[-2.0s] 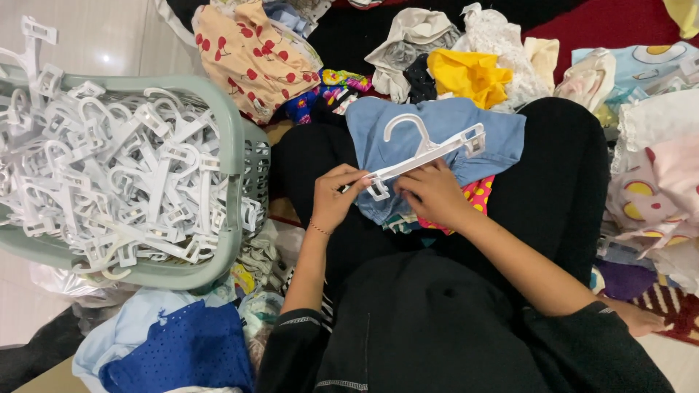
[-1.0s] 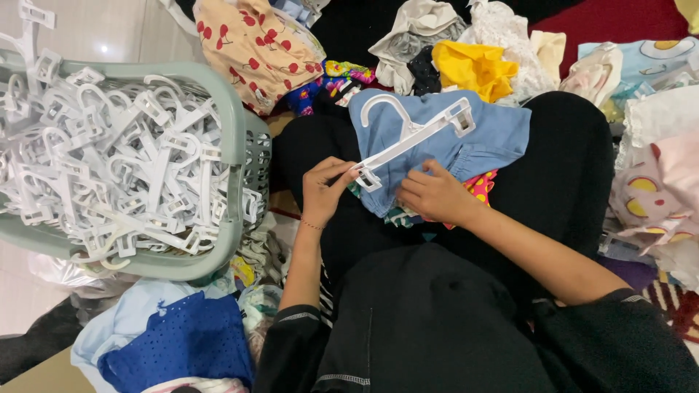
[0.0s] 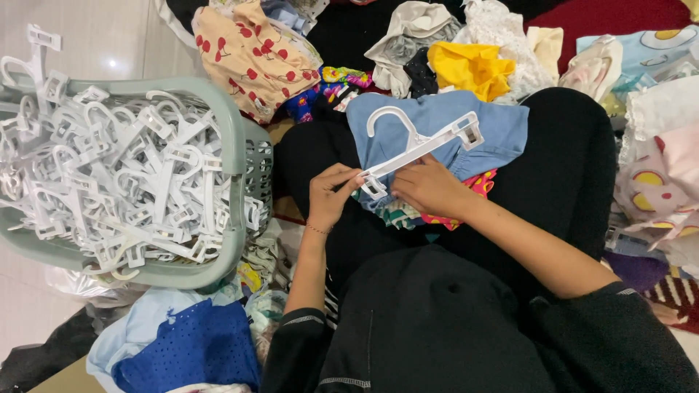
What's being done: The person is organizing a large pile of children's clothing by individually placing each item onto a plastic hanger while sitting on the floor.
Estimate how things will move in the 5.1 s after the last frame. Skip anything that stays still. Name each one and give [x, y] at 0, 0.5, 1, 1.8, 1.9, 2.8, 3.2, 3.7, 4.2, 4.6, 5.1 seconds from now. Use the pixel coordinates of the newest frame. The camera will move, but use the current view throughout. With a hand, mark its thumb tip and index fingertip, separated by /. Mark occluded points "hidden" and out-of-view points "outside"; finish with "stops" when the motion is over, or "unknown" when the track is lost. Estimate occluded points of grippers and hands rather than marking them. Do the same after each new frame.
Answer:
white plastic clip hanger: [421, 148] [431, 151] [450, 149] [503, 147] [500, 152] [496, 150] [464, 174] [466, 162] [429, 169] [427, 165] [421, 161]
blue children's shorts: [437, 133] [440, 132] [423, 130] [415, 135] [417, 136] [417, 133] stops
left hand: [363, 180]/[363, 171] [373, 180]/[374, 173] [383, 174]/[383, 165] [367, 194]/[378, 182] [365, 190]/[377, 181] [374, 186]/[366, 182] [372, 187]/[373, 175] [375, 193]/[379, 186] [375, 192]/[379, 183] [376, 196]/[376, 183] [361, 198]/[364, 188]
right hand: [393, 190]/[394, 186] [393, 188]/[399, 185] [385, 179]/[380, 157] [441, 183]/[439, 171] [439, 185]/[437, 175] [436, 179]/[432, 170] [404, 201]/[403, 193] [406, 192]/[406, 184] [383, 191]/[379, 187] [389, 182]/[386, 180] [379, 181]/[375, 177]

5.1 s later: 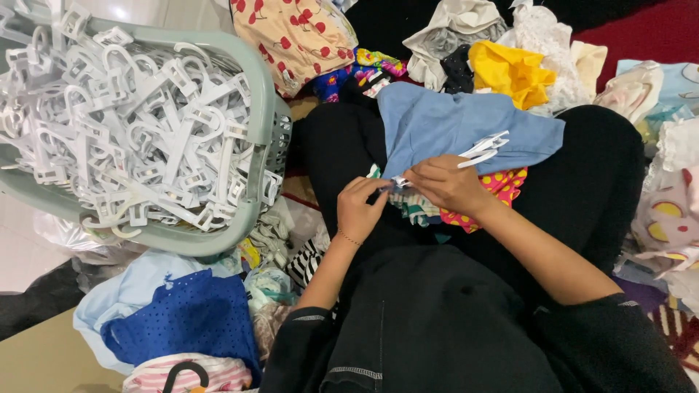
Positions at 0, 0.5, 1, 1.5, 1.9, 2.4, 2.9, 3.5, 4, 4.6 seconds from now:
white plastic clip hanger: [459, 163] [454, 156] [455, 142] [449, 134] [451, 138] [468, 150] [480, 161] [508, 221] [484, 145] [492, 138]
blue children's shorts: [457, 129] [455, 129] [467, 127] [476, 142] [485, 148] [489, 136] [488, 134] [490, 148] [457, 132] [460, 128]
left hand: [386, 191]/[391, 181] [385, 190]/[388, 183] [407, 182]/[400, 172] [408, 175]/[400, 165] [403, 178]/[394, 160] [407, 185]/[400, 164] [416, 198]/[412, 178] [408, 214]/[424, 208] [439, 188]/[452, 176] [431, 189]/[448, 185]
right hand: [410, 176]/[408, 173] [405, 179]/[399, 174] [433, 168]/[429, 152] [474, 179]/[477, 173] [526, 184]/[527, 178] [548, 165]/[556, 156] [549, 161]/[565, 160] [577, 203]/[594, 197] [462, 187]/[471, 190] [466, 190]/[463, 169]

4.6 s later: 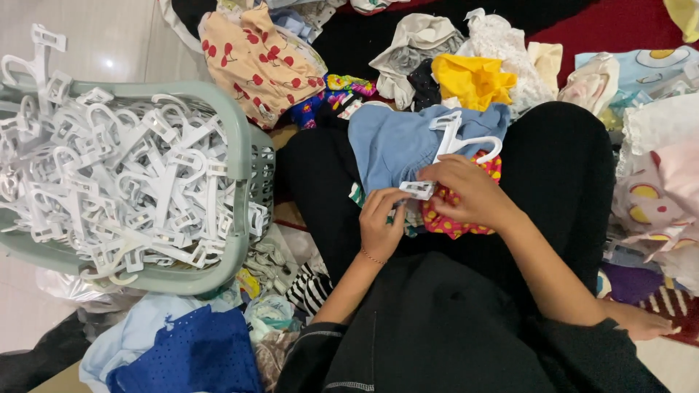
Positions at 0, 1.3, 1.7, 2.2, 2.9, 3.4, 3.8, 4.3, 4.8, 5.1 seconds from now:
white plastic clip hanger: [446, 147] [415, 159] [411, 158] [404, 158] [404, 157] [405, 158] [406, 156] [408, 156] [402, 150] [386, 147]
blue children's shorts: [415, 142] [404, 143] [400, 142] [397, 141] [392, 142] [389, 142] [388, 142] [391, 142] [400, 137] [400, 154]
left hand: [399, 201]/[411, 196] [376, 203]/[351, 191] [376, 204]/[353, 186] [371, 208]/[353, 193] [370, 211]/[367, 217] [365, 205]/[356, 218] [366, 205]/[342, 201] [365, 206]/[343, 198] [381, 201]/[363, 185] [360, 192]/[355, 190]
right hand: [431, 198]/[423, 180] [384, 188]/[387, 187] [384, 190]/[391, 189] [385, 198]/[380, 192] [387, 191]/[388, 190] [379, 192]/[387, 191] [377, 188]/[388, 187] [373, 187]/[383, 184] [366, 189]/[370, 179] [437, 118]/[430, 112]

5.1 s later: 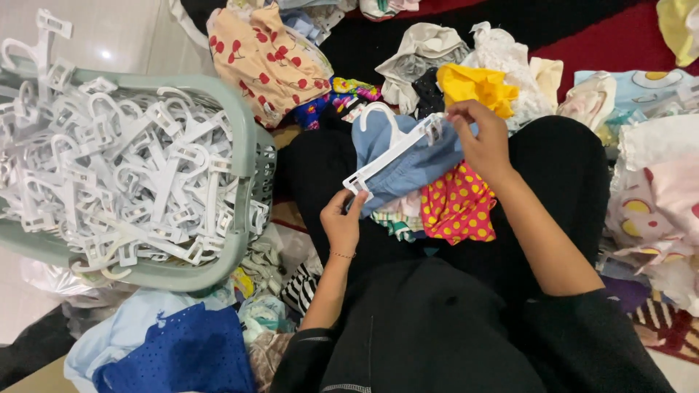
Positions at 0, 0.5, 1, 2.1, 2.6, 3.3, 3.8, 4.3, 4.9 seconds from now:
white plastic clip hanger: [395, 151] [388, 152] [391, 152] [412, 168] [413, 180] [413, 181] [428, 169] stops
blue children's shorts: [410, 158] [420, 159] [425, 154] [459, 151] [456, 152] [450, 153] [440, 155] stops
left hand: [367, 194]/[361, 192] [365, 197]/[361, 194] [363, 198]/[355, 194] [446, 170]/[445, 151] [440, 177]/[440, 168] [441, 180]/[439, 167] [419, 193]/[418, 192] [415, 190]/[411, 191] [417, 189]/[413, 188]
right hand: [449, 125]/[442, 119] [433, 168]/[428, 154] [472, 159]/[472, 148] [467, 172]/[472, 168] [477, 181]/[476, 175] [468, 178]/[469, 174] [470, 171]/[473, 156] [474, 174]/[478, 159] [478, 175]/[479, 161]

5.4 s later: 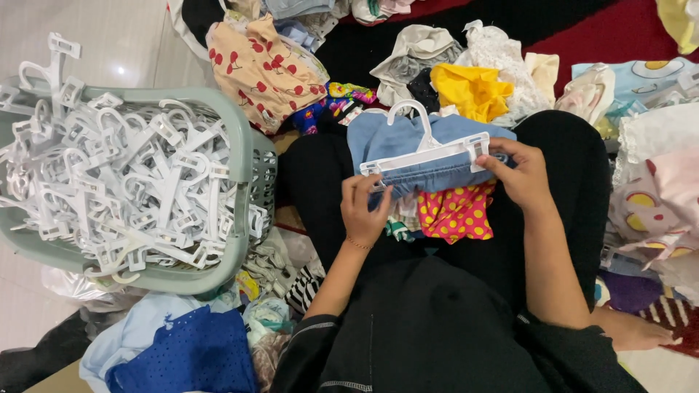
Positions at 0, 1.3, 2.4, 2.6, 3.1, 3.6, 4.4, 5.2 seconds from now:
white plastic clip hanger: [426, 155] [431, 152] outside outside outside outside outside outside
blue children's shorts: [426, 151] [435, 147] outside outside outside outside outside outside
left hand: [390, 185]/[382, 173] [387, 185]/[377, 182] [346, 126]/[348, 120] [348, 131]/[349, 126] [335, 133]/[336, 128] [338, 134]/[339, 130] [333, 134]/[333, 128] [357, 145]/[358, 139]
right hand: [479, 161]/[482, 147] [478, 160]/[485, 138] outside outside outside outside outside outside

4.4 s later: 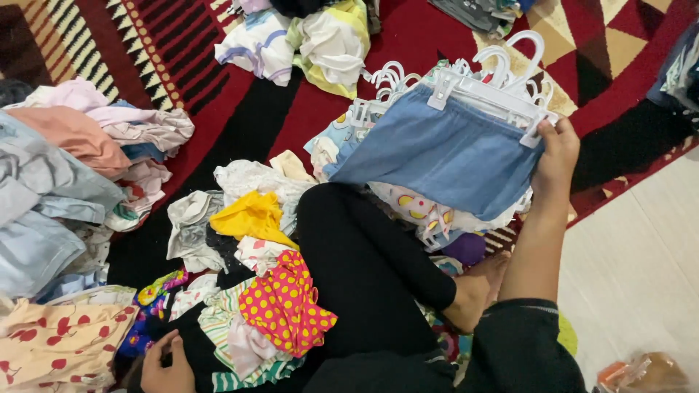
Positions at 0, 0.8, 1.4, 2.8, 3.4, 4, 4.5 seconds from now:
white plastic clip hanger: [495, 94] [466, 77] hidden hidden hidden hidden hidden
blue children's shorts: [448, 153] [396, 153] outside stops
off-white small garment: [197, 227] [197, 227] [197, 227] outside outside outside outside
white textured children's garment: [258, 181] [258, 181] [258, 181] [258, 181] [229, 220] [236, 335] [231, 343]
left hand: [178, 344]/[175, 339] [202, 337]/[200, 331] [188, 331]/[191, 332] [229, 347]/[230, 324] outside [215, 365]/[204, 351] [206, 380]/[187, 362]
right hand: [546, 126]/[540, 116] [451, 122]/[471, 88] [237, 228]/[226, 220] outside/[237, 392] [248, 235]/[243, 228] [261, 330]/[243, 307] [224, 305]/[224, 296]

